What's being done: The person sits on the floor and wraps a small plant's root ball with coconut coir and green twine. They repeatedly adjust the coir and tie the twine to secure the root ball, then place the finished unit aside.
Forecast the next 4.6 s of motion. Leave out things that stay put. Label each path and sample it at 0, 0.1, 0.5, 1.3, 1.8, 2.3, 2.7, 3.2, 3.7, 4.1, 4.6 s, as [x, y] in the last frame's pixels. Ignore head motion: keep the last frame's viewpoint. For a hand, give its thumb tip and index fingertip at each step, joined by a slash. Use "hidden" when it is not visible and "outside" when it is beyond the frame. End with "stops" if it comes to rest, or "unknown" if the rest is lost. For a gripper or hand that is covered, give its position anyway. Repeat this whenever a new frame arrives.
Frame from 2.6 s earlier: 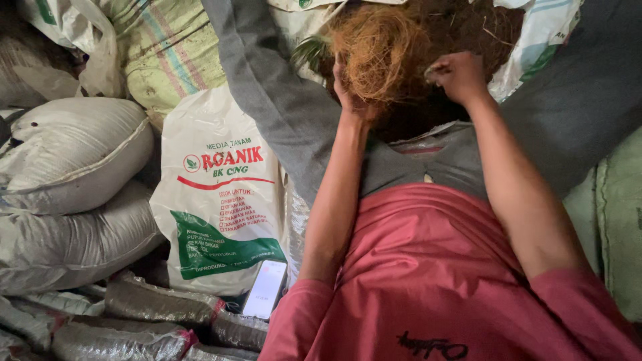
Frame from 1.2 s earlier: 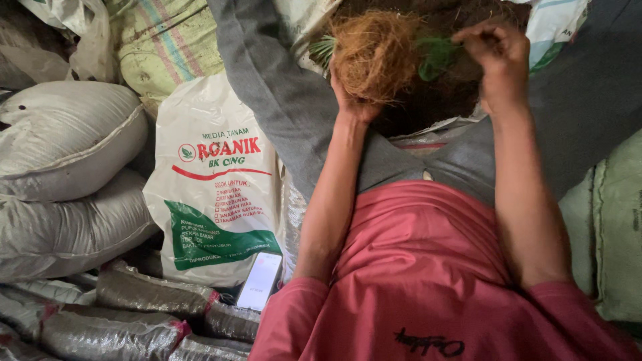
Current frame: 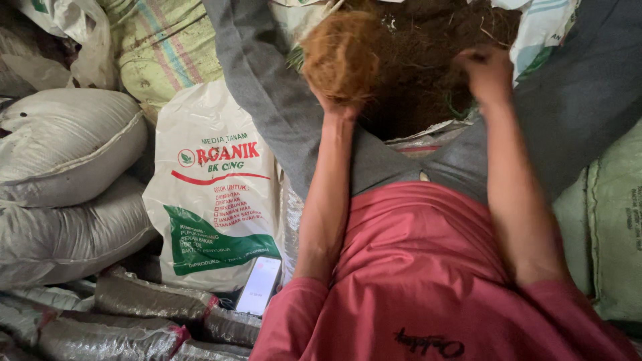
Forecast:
coir-wrapped plant root ball: [341, 55] [356, 56] [399, 73] [419, 93] [410, 58] [379, 42] [388, 53] [425, 66] [415, 54] [398, 51] [404, 73]
length of green twine: [456, 102] [458, 107] [462, 107] [470, 107] [466, 100] [470, 108] [430, 112] [466, 87] [416, 105] [430, 75] [449, 34]
left hand: [305, 69]/[333, 40] [315, 64]/[346, 40] [363, 67]/[383, 53] [393, 90]/[388, 57] [379, 59]/[381, 44] [367, 43]/[367, 41] [389, 49]/[374, 44] [409, 77]/[374, 54] [374, 51]/[385, 39] [404, 59]/[373, 39] [386, 71]/[376, 39]
right hand: [464, 56]/[463, 52] [458, 62]/[458, 56] [448, 23]/[433, 22] [472, 16]/[478, 11] [410, 80]/[410, 71] [392, 98]/[396, 93] [422, 73]/[435, 73] [456, 24]/[460, 28] [443, 43]/[452, 45] [417, 53]/[428, 58] [457, 25]/[462, 30]

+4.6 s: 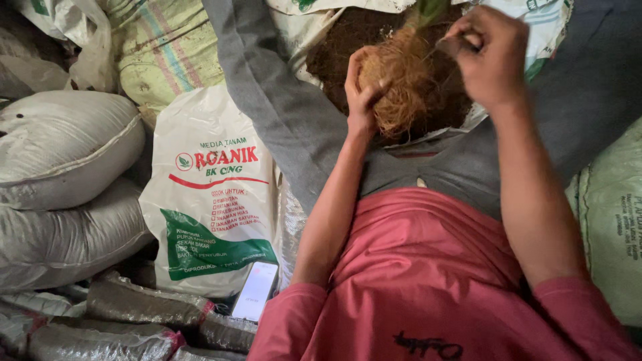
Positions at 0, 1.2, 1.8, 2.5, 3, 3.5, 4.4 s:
length of green twine: [441, 46] hidden hidden [428, 72] [435, 59] [412, 62] hidden
left hand: [382, 80]/[372, 50] [360, 74]/[377, 51] [348, 69]/[373, 61] [371, 70]/[376, 56] [348, 67]/[388, 51] [376, 74]/[363, 52] [412, 81]/[396, 47]
right hand: [449, 38]/[454, 43] [433, 49]/[438, 57] [430, 53]/[435, 57] [430, 61]/[438, 69] [434, 49]/[440, 56] [430, 50]/[436, 54] [445, 54]/[444, 42]

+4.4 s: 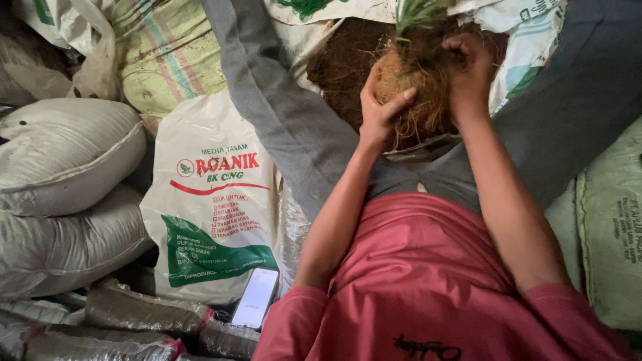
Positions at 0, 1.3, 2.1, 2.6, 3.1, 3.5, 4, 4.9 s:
coir-wrapped plant root ball: [409, 85] [370, 60] [351, 63] [343, 61] [389, 77] [397, 78] [402, 66] [390, 56]
length of green twine: hidden [421, 105] [444, 66] [483, 80] [432, 103] hidden hidden hidden
left hand: [411, 90]/[396, 56] [339, 61]/[346, 44] [320, 61]/[330, 41] [316, 58]/[325, 40] [374, 70]/[372, 54] [387, 74]/[376, 48] [380, 62]/[380, 47] [391, 64]/[356, 51]
right hand: [443, 64]/[442, 53] [429, 96]/[425, 88] [465, 68]/[464, 66] [516, 57]/[506, 60] [443, 82]/[449, 66] [429, 69]/[426, 69] [425, 86]/[418, 81] [397, 104]/[407, 106]

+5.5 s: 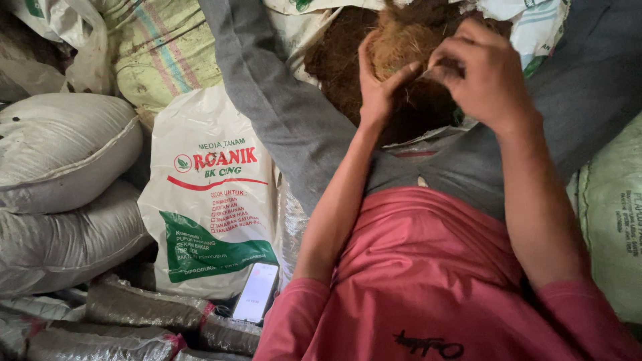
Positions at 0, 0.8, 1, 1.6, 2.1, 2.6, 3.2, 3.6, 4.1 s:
coir-wrapped plant root ball: [400, 52] [443, 62] [445, 69] [443, 72] [424, 55] [400, 40] [410, 52] [427, 60] [427, 83]
length of green twine: [456, 115] hidden hidden hidden hidden hidden [435, 74] [451, 66] [471, 55]
left hand: [413, 67]/[379, 31] [411, 67]/[418, 57] [423, 70]/[421, 45] [433, 103]/[423, 43] [418, 83]/[400, 39] [390, 66]/[380, 39] [408, 74]/[384, 32] [418, 83]/[400, 39] [419, 91]/[409, 54]
right hand: [431, 70]/[442, 62] [482, 18]/[485, 24] [479, 22]/[481, 28] [472, 23]/[478, 27] [462, 56]/[439, 54] [417, 92]/[416, 80] [438, 69]/[446, 74] [463, 18]/[465, 23] [442, 45]/[445, 46]

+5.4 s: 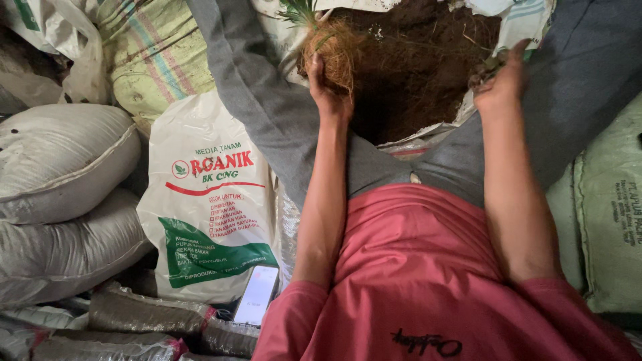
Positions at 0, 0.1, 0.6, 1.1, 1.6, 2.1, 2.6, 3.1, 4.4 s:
coir-wrapped plant root ball: [332, 56] [329, 57] [374, 59] [381, 82] [384, 59] [380, 56] [373, 51] [398, 64] [373, 49]
length of green twine: [488, 66] [486, 69] [421, 73] [422, 65] [423, 58] [424, 50] [442, 95] hidden hidden
left hand: [315, 62]/[323, 42] [312, 63]/[320, 44] [361, 64]/[352, 39] [384, 81]/[355, 66] [392, 69]/[358, 46] [374, 62]/[360, 35] [376, 62]/[353, 28] [379, 74]/[378, 37] [387, 64]/[350, 35]
right hand: [525, 37]/[496, 49] [516, 38]/[498, 43] [415, 87]/[421, 62] [396, 104]/[400, 95] [388, 76]/[397, 71] [440, 34]/[432, 15] [421, 49]/[417, 51] [432, 34]/[429, 24] [391, 86]/[391, 77]

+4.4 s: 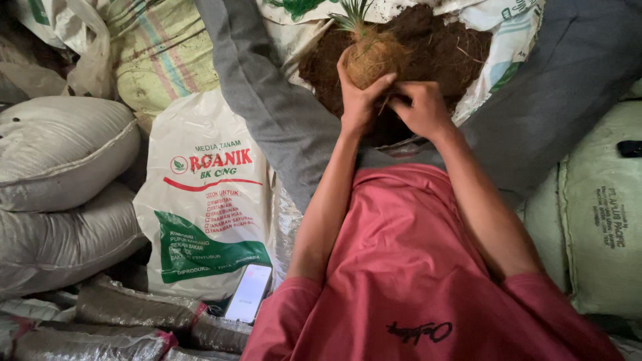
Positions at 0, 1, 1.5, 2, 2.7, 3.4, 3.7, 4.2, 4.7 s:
coir-wrapped plant root ball: [375, 62] [410, 86] [393, 79] [373, 75] [350, 73] [364, 70] [378, 76] [397, 87] [419, 84]
length of green twine: hidden [453, 64] [423, 73] [433, 62] [450, 57] [384, 72] [374, 52] [399, 66] [420, 60]
left hand: [388, 77]/[354, 47] [413, 111]/[394, 56] [400, 83]/[384, 60] [375, 70]/[360, 55] [340, 66]/[334, 57] [350, 67]/[344, 51] [373, 75]/[366, 52] [385, 88]/[385, 61] [400, 79]/[400, 59]
right hand: [391, 99]/[391, 90] [429, 53]/[435, 56] [412, 79]/[417, 63] [453, 54]/[451, 55] [527, 39]/[498, 53] [498, 45]/[498, 41] [421, 71]/[406, 71] [444, 57]/[447, 57] [445, 55]/[447, 61]

